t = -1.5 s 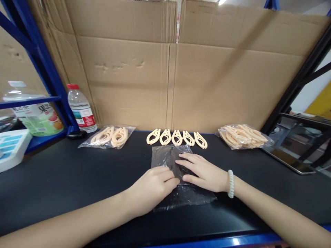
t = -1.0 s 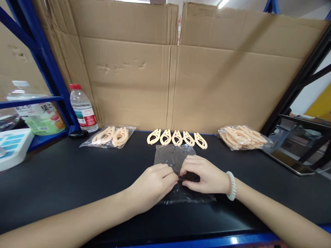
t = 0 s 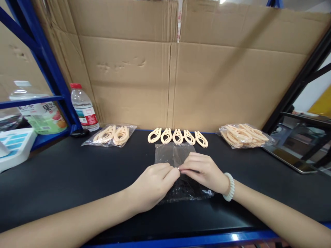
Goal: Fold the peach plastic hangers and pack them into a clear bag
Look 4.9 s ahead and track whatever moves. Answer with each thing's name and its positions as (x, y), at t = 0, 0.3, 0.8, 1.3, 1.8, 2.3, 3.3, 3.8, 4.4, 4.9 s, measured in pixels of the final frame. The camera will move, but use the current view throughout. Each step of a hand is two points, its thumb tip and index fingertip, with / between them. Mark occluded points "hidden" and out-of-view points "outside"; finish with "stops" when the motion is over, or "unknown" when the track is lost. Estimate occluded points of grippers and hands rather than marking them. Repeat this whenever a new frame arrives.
clear plastic bag: (180, 174) (179, 174) (179, 175) (180, 175) (179, 176) (179, 176) (185, 177) (186, 177) (185, 178) (182, 175)
folded peach plastic hanger: (201, 139) (201, 139) (201, 139) (201, 139) (201, 139) (201, 139) (204, 143) (208, 148) (233, 170) (199, 188)
left hand: (175, 177)/(175, 184) (176, 176)/(175, 183) (176, 174)/(176, 180) (177, 176)/(178, 175) (176, 174)/(178, 174) (177, 176)/(178, 177) (180, 180)/(184, 182) (180, 182)/(186, 186) (181, 183)/(186, 186) (183, 183)/(188, 186)
right hand: (182, 170)/(179, 172) (181, 175)/(178, 177) (180, 178)/(177, 176) (181, 175)/(176, 176) (181, 173)/(182, 175) (178, 178)/(181, 176) (209, 147)/(197, 141) (218, 153)/(206, 146) (257, 188)/(243, 172) (200, 225)/(189, 209)

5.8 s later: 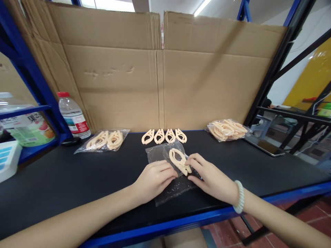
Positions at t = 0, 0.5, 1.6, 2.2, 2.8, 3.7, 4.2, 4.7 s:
folded peach plastic hanger: (180, 161) (184, 168) (176, 159) (180, 160) stops
folded peach plastic hanger: (181, 136) (181, 136) (181, 136) (181, 136) (186, 137) (213, 173) (173, 175) (164, 164)
left hand: (175, 175)/(178, 178) (174, 177)/(176, 181) (176, 179)/(177, 183) (174, 178)/(176, 183) (172, 178)/(175, 184) (172, 171)/(176, 174) stops
right hand: (192, 175)/(184, 166) (193, 192)/(190, 193) (184, 185)/(178, 176) (180, 172)/(174, 164) (192, 136)/(186, 135) (238, 169)/(228, 165) (177, 197)/(170, 186) (166, 219)/(162, 193)

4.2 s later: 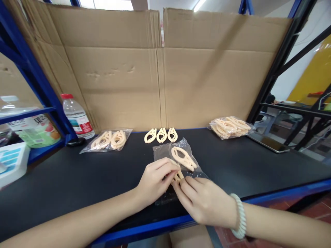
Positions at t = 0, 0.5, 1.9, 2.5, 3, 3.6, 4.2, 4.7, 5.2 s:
folded peach plastic hanger: (176, 174) (167, 162) (162, 158) stops
folded peach plastic hanger: (172, 134) (172, 134) (175, 137) (199, 140) (198, 188) (180, 156) stops
folded peach plastic hanger: (161, 135) (161, 135) (161, 135) (161, 135) (161, 135) (161, 135) (161, 135) (162, 136) (176, 131)
right hand: (181, 195)/(173, 184) (170, 217)/(166, 191) (180, 136)/(172, 134) (209, 136)/(204, 137) (225, 209)/(209, 205) (190, 171)/(188, 174) (179, 160)/(169, 150) (170, 137)/(160, 134) (184, 132)/(180, 133)

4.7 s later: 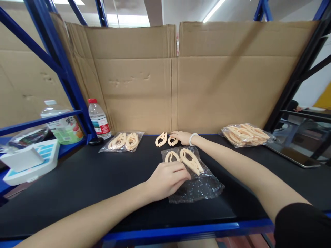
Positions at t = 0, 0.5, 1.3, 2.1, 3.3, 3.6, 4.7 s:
folded peach plastic hanger: (173, 140) (187, 136) (207, 195) (173, 160) stops
folded peach plastic hanger: (161, 139) (161, 139) (161, 139) (161, 139) (183, 138) (210, 148) (194, 163)
left hand: (186, 176)/(189, 180) (187, 178)/(189, 182) (186, 168)/(189, 171) (188, 173)/(190, 177) (186, 173)/(190, 176) (186, 170)/(189, 173) (188, 176)/(191, 180)
right hand: (181, 141)/(171, 137) (195, 137)/(191, 138) (241, 223)/(220, 214) (206, 163)/(197, 174) (189, 139)/(187, 138) (224, 147)/(219, 145) (210, 181)/(205, 179)

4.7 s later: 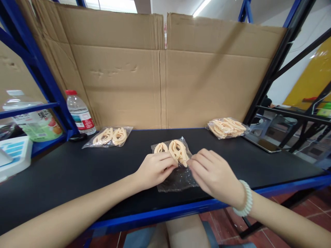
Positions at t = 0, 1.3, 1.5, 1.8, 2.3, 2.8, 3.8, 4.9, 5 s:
clear plastic bag: (175, 165) (173, 160) (172, 158) (172, 157) (172, 156) (172, 156) (158, 167) (154, 160) (154, 160)
folded peach plastic hanger: (161, 152) (162, 155) (161, 155) (161, 156) (162, 156) (163, 156) (164, 172) (163, 163) (163, 163)
folded peach plastic hanger: (179, 152) (180, 155) (179, 154) (179, 154) (179, 153) (178, 153) (152, 157) (145, 158) (145, 157)
left hand: (174, 165)/(177, 168) (174, 167)/(173, 172) (170, 154)/(173, 163) (168, 170)/(170, 167) (162, 159)/(162, 160) (162, 157)/(165, 151) (150, 210)/(149, 188) (149, 155)/(143, 156) (150, 155)/(145, 156)
right hand: (192, 167)/(189, 167) (189, 154)/(193, 157) (188, 153)/(192, 155) (186, 152)/(191, 154) (185, 152)/(189, 155) (187, 156)/(190, 157) (154, 149)/(149, 142) (174, 144)/(179, 146) (173, 146)/(177, 148)

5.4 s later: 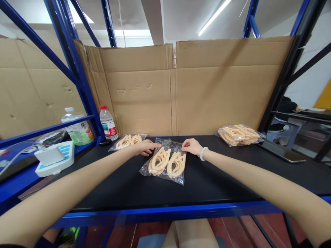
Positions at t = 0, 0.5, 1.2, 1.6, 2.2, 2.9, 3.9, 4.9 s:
clear plastic bag: (165, 161) (166, 161) (164, 167) (164, 169) (165, 168) (165, 170) (163, 173) (158, 170)
folded peach plastic hanger: (176, 164) (176, 164) (175, 166) (175, 168) (175, 167) (175, 167) (175, 170) (171, 171)
folded peach plastic hanger: (159, 161) (159, 162) (157, 166) (158, 167) (158, 169) (157, 171) (155, 174) (152, 170)
left hand: (162, 146)/(158, 147) (163, 149)/(163, 144) (155, 153)/(155, 154) (153, 150)/(153, 157) (161, 160)/(156, 159) (158, 165)/(155, 161) (159, 168)/(153, 166) (157, 161)/(156, 157)
right hand: (179, 146)/(180, 146) (181, 147)/(182, 149) (181, 151)/(177, 152) (178, 153)/(177, 153) (181, 154)/(180, 156) (176, 158)/(178, 152) (173, 168)/(173, 158) (171, 167)/(175, 158)

